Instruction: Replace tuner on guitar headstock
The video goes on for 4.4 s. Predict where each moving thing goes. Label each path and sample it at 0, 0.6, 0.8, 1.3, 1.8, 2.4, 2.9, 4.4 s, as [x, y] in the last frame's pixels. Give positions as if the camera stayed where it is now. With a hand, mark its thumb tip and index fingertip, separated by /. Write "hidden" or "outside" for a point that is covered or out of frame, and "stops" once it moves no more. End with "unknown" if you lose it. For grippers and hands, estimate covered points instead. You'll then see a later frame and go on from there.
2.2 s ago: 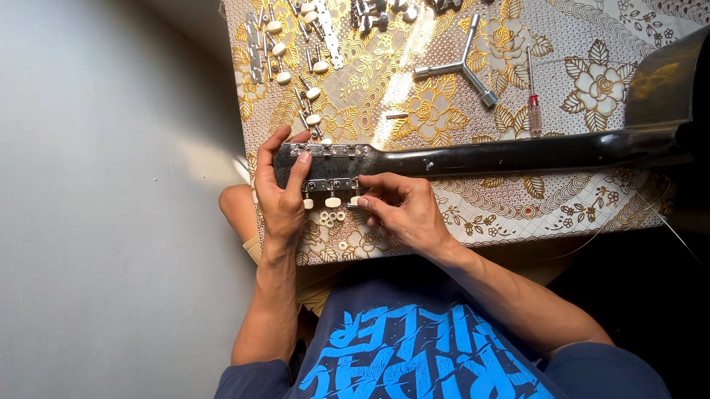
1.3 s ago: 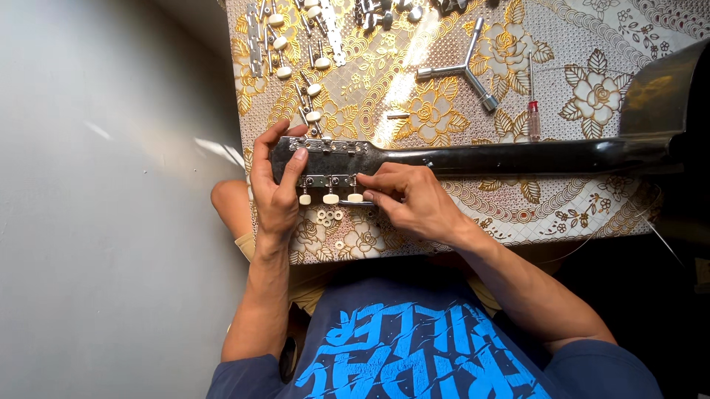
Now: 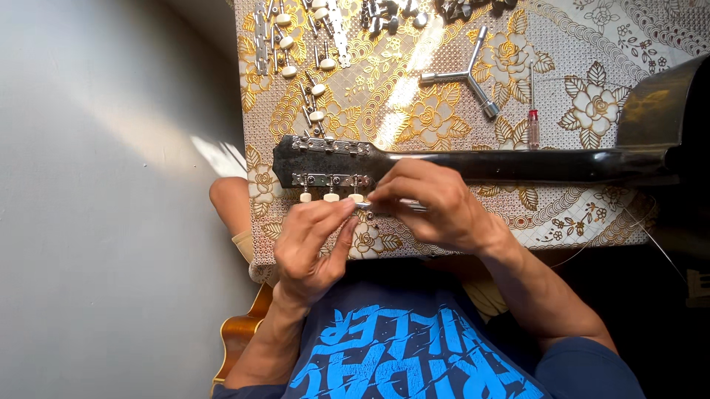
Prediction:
left hand: [349, 215]/[349, 207] [316, 234]/[325, 225] [316, 228]/[321, 222] [333, 204]/[339, 207] [337, 206]/[346, 204] [343, 201]/[351, 214] [339, 199]/[348, 203] [353, 200]/[358, 202]
right hand: [376, 199]/[372, 202] [402, 183]/[402, 152] [401, 184]/[401, 153] [403, 189]/[410, 155] [401, 191]/[406, 157] [399, 188]/[405, 155] [400, 190]/[405, 157] [398, 191]/[401, 164]

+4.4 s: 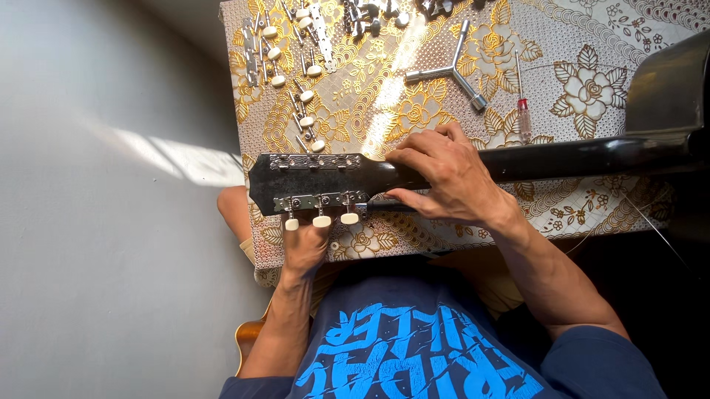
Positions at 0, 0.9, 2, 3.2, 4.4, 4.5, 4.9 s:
black acoustic guitar: [525, 162] [524, 163] [516, 155] [512, 158] stops
black-handled screwdriver: [378, 206] [378, 206] [378, 206] [378, 206] [372, 219] [373, 216] [381, 187]
left hand: [347, 201]/[352, 204] [343, 206]/[345, 200] [335, 195]/[339, 205] [335, 198]/[341, 210] stops
right hand: [387, 191]/[388, 163] [388, 190]/[388, 160] [374, 215]/[368, 220] [358, 185]/[341, 186] [373, 226]/[374, 233] [379, 224]/[379, 232] [374, 229]/[371, 232]

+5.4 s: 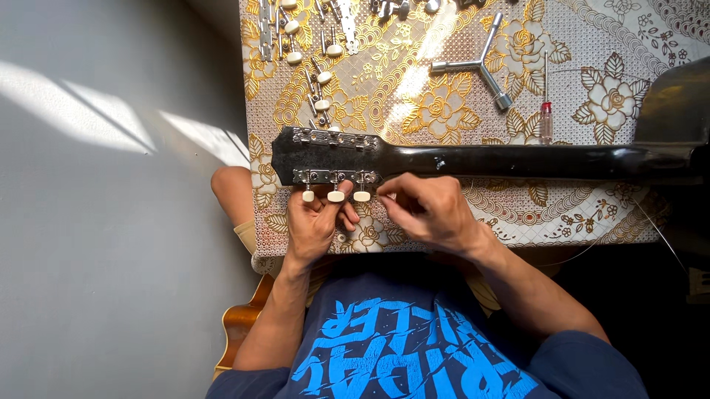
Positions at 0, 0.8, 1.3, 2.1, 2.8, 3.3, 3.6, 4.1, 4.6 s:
black-handled screwdriver: [402, 177] hidden hidden [394, 213] [443, 179] [426, 173] [425, 172] [416, 190] [400, 177]
right hand: [385, 202]/[381, 197] [379, 183]/[374, 171] [402, 195]/[397, 184] [408, 210]/[415, 204] [439, 193]/[457, 176] [432, 177]/[447, 161] [430, 177]/[445, 161] [413, 201]/[424, 187] [389, 186]/[405, 156]

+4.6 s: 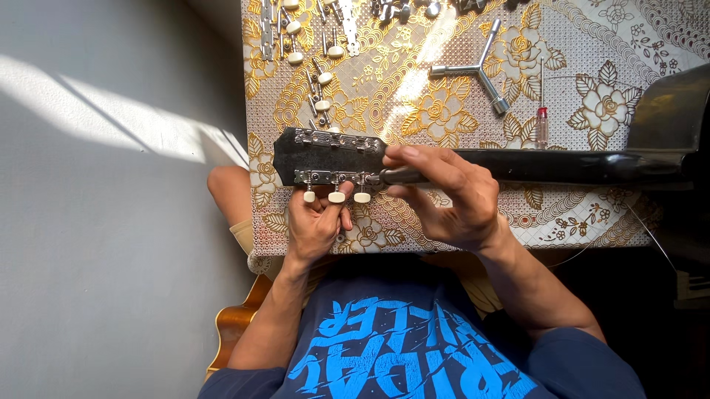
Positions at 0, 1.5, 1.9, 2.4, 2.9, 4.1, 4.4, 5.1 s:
left hand: [344, 192]/[346, 193] [348, 189]/[347, 209] [345, 190]/[350, 197] [347, 188]/[347, 205] stops
right hand: [392, 185]/[409, 155] [406, 180]/[413, 174] [403, 193]/[411, 174] [407, 191]/[413, 177] [404, 189]/[422, 186] [402, 184]/[420, 178] [404, 185]/[408, 185] [406, 179]/[411, 156]

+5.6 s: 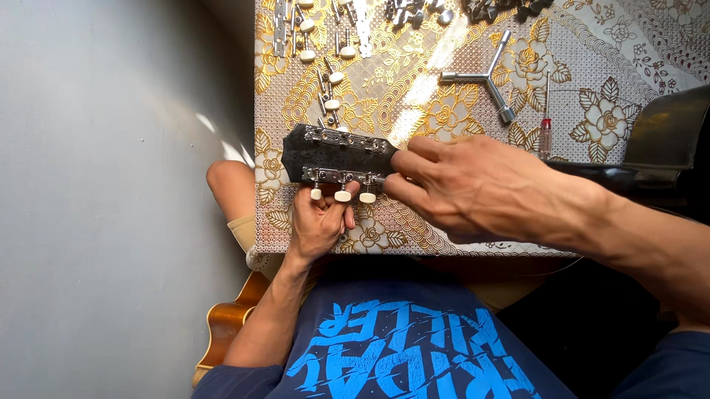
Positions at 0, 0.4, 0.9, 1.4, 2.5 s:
black-handled screwdriver: [385, 180] [389, 180] [388, 181] [378, 180] [433, 178]
left hand: [357, 187]/[351, 220] [354, 190]/[363, 202] [349, 195]/[361, 191] [351, 193]/[359, 200] [355, 191]/[355, 208]
right hand: [407, 198]/[412, 191] [429, 178]/[436, 188] [397, 190]/[420, 189] [394, 205]/[415, 199] [444, 186]/[433, 166]

